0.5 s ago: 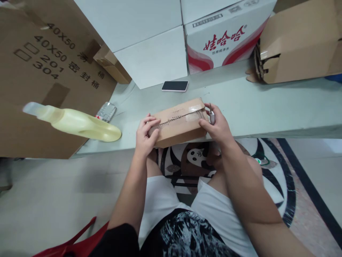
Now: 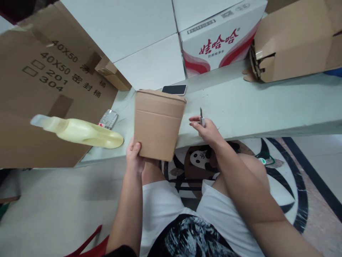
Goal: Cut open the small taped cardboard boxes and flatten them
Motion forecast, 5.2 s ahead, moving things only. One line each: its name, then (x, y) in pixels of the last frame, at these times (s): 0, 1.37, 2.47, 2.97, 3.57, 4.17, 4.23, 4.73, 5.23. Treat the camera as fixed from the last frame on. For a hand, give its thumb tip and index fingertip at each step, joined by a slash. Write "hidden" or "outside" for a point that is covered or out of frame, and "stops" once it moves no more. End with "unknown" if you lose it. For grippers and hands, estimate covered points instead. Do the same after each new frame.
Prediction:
small taped brown cardboard box: (158, 125) (209, 127) (203, 132) (202, 133) (201, 131) (203, 128) (203, 128) (204, 135) (202, 136)
white utility knife: (203, 119) (232, 93) (207, 114) (210, 112) (215, 114) (232, 116) (231, 114) (218, 116) (205, 116)
left hand: (141, 142)/(141, 132) (192, 119)/(192, 109) (190, 120)/(191, 110) (190, 120)/(191, 112) (190, 121)/(191, 113) (189, 122)/(188, 111) (189, 122)/(187, 110) (194, 127)/(199, 118) (192, 125)/(197, 121)
right hand: (190, 121)/(188, 120) (230, 107)/(237, 80) (192, 112)/(191, 107) (195, 107)/(193, 106) (202, 111)/(195, 112) (216, 109)/(205, 113) (217, 109)/(205, 112) (202, 111)/(196, 111) (193, 114)/(190, 109)

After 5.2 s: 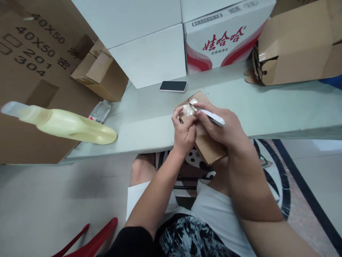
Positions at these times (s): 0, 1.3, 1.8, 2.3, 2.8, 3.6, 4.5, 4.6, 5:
small taped brown cardboard box: (204, 136) (170, 134) (177, 116) (175, 119) (176, 120) (174, 129) (159, 116) (163, 110) (286, 48)
white utility knife: (210, 115) (208, 125) (239, 113) (227, 116) (217, 119) (221, 119) (219, 123) (216, 122) (252, 110)
right hand: (197, 113)/(193, 107) (200, 120)/(194, 120) (227, 105)/(227, 105) unknown

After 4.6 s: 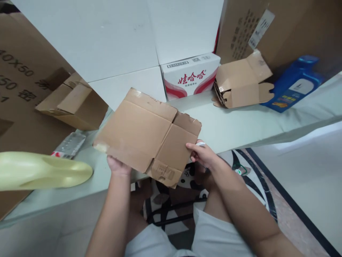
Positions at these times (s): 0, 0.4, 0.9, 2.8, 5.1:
small taped brown cardboard box: (150, 138) (235, 89) (231, 83) (238, 82) hidden
white utility knife: (200, 144) (226, 131) (254, 116) (155, 136) (147, 133)
stack of flattened brown cardboard: (243, 82) (243, 82) (243, 82) (234, 86) (222, 66)
left hand: (109, 143)/(116, 136) (123, 135)/(132, 132) (125, 133)/(131, 132) (157, 128)/(158, 133) (150, 126)/(152, 133)
right hand: (186, 144)/(190, 149) (249, 116)/(258, 119) (245, 88)/(245, 96) (240, 91)/(236, 92) (220, 87)/(224, 85)

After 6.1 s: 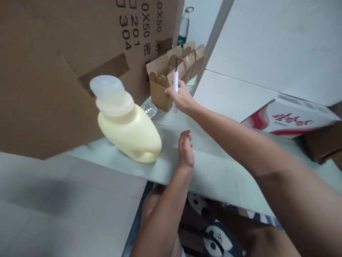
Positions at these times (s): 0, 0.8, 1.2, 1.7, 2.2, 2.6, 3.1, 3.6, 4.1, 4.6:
small taped brown cardboard box: (163, 86) (229, 163) (243, 159) (256, 166) (273, 157) (269, 163) (275, 164) (266, 162) (265, 161) (268, 164)
white utility knife: (176, 81) outside (328, 219) (316, 207) (333, 217) (316, 206) (286, 175) (340, 211) (297, 197) (318, 216)
left hand: (187, 136)/(191, 132) (191, 140)/(189, 129) (218, 136)/(206, 128) (224, 140)/(221, 135) (219, 138)/(219, 151) (239, 148)/(225, 132) (239, 164)/(233, 151) (251, 169)/(248, 155) (254, 169)/(250, 155) (257, 171)/(254, 158)
right hand: (167, 90)/(169, 96) (306, 210)/(274, 196) (282, 193)/(296, 177) (288, 194)/(273, 177) (311, 217)/(279, 184) (298, 202)/(274, 179) (289, 175)/(281, 172) (310, 205)/(318, 196) (285, 186)/(284, 184) (297, 197)/(297, 198)

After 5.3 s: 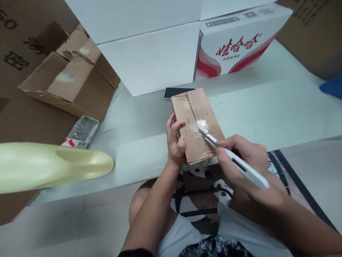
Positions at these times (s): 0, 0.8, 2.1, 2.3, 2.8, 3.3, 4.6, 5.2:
small taped brown cardboard box: (197, 125) (193, 122) (199, 109) (196, 109) (196, 113) (196, 115) (182, 131) (168, 120)
white utility knife: (238, 161) (249, 132) (234, 130) (239, 131) (241, 131) (244, 129) (250, 128) (234, 125)
left hand: (184, 139)/(185, 124) (172, 134)/(174, 121) unknown
right hand: (219, 148)/(218, 150) (243, 131)/(239, 125) (220, 125)/(226, 121) (224, 123)/(225, 120) (226, 125)/(223, 120) (229, 125)/(228, 121) (235, 119)/(234, 119) (220, 122)/(222, 117)

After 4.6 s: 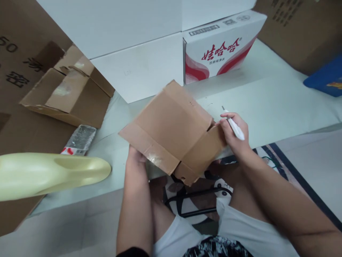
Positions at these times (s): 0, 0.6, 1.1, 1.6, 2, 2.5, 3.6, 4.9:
small taped brown cardboard box: (172, 133) (158, 124) (173, 119) (189, 113) outside (257, 24) hidden hidden
small taped brown cardboard box: (67, 97) (67, 97) (67, 97) (67, 97) (67, 97) (67, 97) (67, 97) (142, 123)
white utility knife: (234, 126) (222, 124) (212, 129) (204, 135) stops
left hand: (138, 130)/(146, 129) (101, 147)/(125, 123) unknown
right hand: (220, 119)/(220, 118) (210, 122)/(212, 118) (213, 131)/(208, 114) (233, 126)/(238, 135) (332, 76)/(319, 88) (252, 60)/(250, 60) (144, 113)/(140, 106) (177, 149)/(162, 148)

